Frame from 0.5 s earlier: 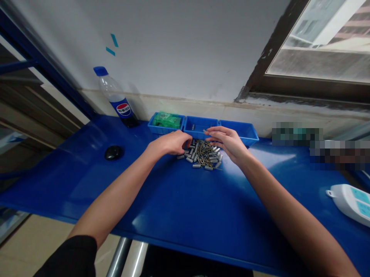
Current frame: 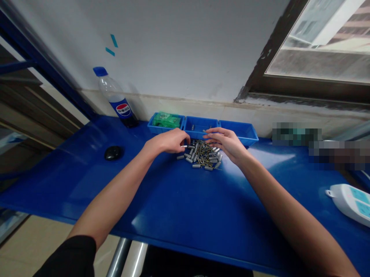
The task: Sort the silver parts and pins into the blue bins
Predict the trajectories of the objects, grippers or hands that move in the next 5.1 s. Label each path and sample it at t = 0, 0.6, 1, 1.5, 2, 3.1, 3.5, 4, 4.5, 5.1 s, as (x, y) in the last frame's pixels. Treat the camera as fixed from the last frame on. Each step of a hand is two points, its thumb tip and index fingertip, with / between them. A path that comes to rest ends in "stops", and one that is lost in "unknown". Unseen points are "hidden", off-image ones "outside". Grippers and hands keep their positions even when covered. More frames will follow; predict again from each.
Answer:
small silver cylinder: (190, 146) (197, 141) (203, 142) (206, 132) hidden hidden hidden hidden hidden hidden
small silver cylinder: (180, 157) (180, 157) (180, 157) (180, 157) (183, 152) (204, 137) (205, 132) hidden hidden hidden
small silver cylinder: hidden hidden hidden hidden hidden hidden hidden (191, 146) (201, 136) (206, 131)
left hand: (182, 148)/(189, 147) (200, 141)/(196, 138) (206, 141)/(198, 139) (186, 153)/(187, 149) (181, 152)/(187, 152) (191, 152)/(192, 150) (186, 155)/(190, 155) (187, 146)/(193, 146) (200, 139)/(196, 138) (189, 165)/(191, 159)
right hand: (208, 135)/(206, 133) (202, 139)/(201, 140) (204, 140)/(203, 139) (210, 131)/(210, 127) (208, 133)/(207, 132) (204, 136)/(205, 136) (208, 133)/(207, 132) (209, 135)/(207, 134) (204, 140)/(203, 138) (208, 134)/(206, 130)

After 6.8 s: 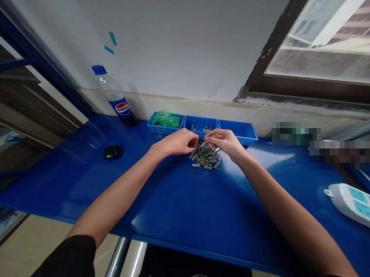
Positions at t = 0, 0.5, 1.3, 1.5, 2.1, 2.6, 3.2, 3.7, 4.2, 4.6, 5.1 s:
small silver cylinder: hidden hidden hidden hidden (206, 138) (207, 130) hidden hidden hidden hidden hidden
small silver cylinder: hidden hidden hidden hidden hidden hidden (191, 144) (204, 142) hidden hidden hidden
left hand: (193, 150)/(194, 150) (194, 150)/(195, 150) (201, 143)/(200, 145) (203, 147)/(200, 147) (209, 139)/(208, 137) (185, 146)/(190, 145) (189, 145)/(191, 145) (203, 145)/(200, 143) (193, 143)/(196, 140) (191, 144)/(195, 140) (189, 143)/(192, 138)
right hand: (204, 140)/(205, 139) (206, 138)/(207, 138) (208, 138)/(208, 137) (208, 138)/(208, 137) (207, 135)/(207, 137) (211, 131)/(209, 128) (216, 136)/(214, 137) (207, 145)/(204, 139) (214, 140)/(214, 125) (215, 139)/(214, 132) (215, 140)/(213, 135)

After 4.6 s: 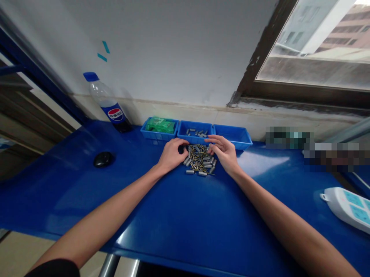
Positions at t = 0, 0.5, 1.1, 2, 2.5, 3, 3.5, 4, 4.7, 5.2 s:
small silver cylinder: hidden hidden hidden hidden hidden (189, 149) (196, 151) hidden hidden hidden
left hand: (186, 149)/(190, 145) (184, 149)/(187, 143) (188, 143)/(190, 141) (194, 147)/(195, 146) (183, 154)/(187, 149) (190, 147)/(187, 145) (197, 152)/(192, 150) (191, 152)/(190, 152) (189, 155)/(187, 153) (202, 149)/(199, 144)
right hand: (209, 145)/(208, 137) (209, 145)/(208, 139) (206, 147)/(204, 143) (201, 153)/(201, 149) (207, 148)/(206, 140) (202, 151)/(200, 145) (196, 157)/(195, 152) (202, 151)/(202, 148) (206, 149)/(205, 140) (187, 160)/(194, 160)

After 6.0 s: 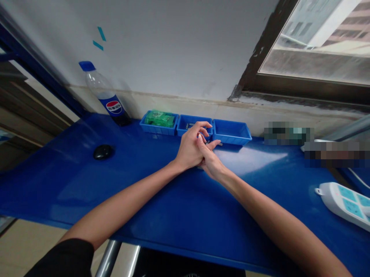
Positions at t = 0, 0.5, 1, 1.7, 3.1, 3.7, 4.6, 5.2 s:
left hand: (218, 141)/(211, 129) (213, 141)/(213, 130) (211, 142)/(215, 133) (188, 149)/(188, 146) (196, 146)/(194, 143) (190, 151)/(192, 148) (189, 151)/(193, 145) (196, 149)/(194, 145)
right hand: (195, 138)/(188, 140) (194, 139)/(193, 136) (194, 139)/(191, 134) (217, 133)/(216, 151) (198, 148)/(198, 146) (207, 140)/(206, 131) (209, 139)/(207, 137) (197, 150)/(197, 147)

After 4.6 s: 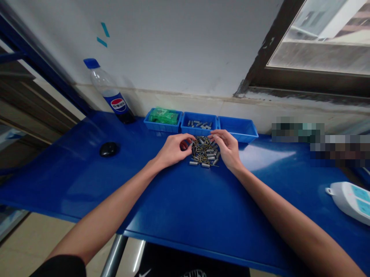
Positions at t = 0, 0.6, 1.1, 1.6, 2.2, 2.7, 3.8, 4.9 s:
small silver cylinder: hidden hidden hidden (194, 139) (207, 130) hidden hidden hidden
left hand: (193, 148)/(197, 142) (201, 146)/(198, 142) (191, 146)/(192, 144) (193, 140)/(193, 138) (193, 143)/(197, 140) (190, 144)/(195, 141) (195, 141)/(198, 138) (190, 142)/(195, 138)
right hand: (214, 136)/(211, 134) (201, 147)/(201, 144) (210, 140)/(213, 122) (207, 141)/(206, 134) (207, 141)/(208, 129) (211, 138)/(210, 128) (203, 142)/(202, 134) (209, 140)/(207, 134)

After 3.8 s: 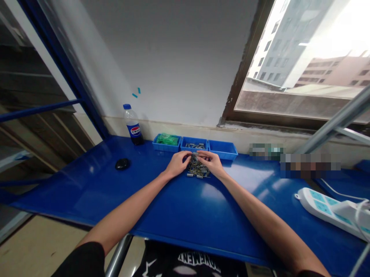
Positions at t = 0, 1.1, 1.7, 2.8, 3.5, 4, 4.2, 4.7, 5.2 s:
left hand: (191, 157)/(194, 155) (188, 159)/(191, 156) (200, 153)/(199, 151) (186, 155)/(191, 157) (187, 154)/(190, 156) (193, 154)/(196, 155) (199, 154)/(200, 154) (191, 154)/(195, 154) (186, 155)/(190, 158)
right hand: (198, 158)/(197, 152) (202, 156)/(200, 152) (200, 155)/(201, 153) (215, 151)/(213, 149) (213, 153)/(210, 151) (209, 156)/(205, 153) (205, 158)/(202, 155) (211, 149)/(210, 148) (212, 150)/(210, 148)

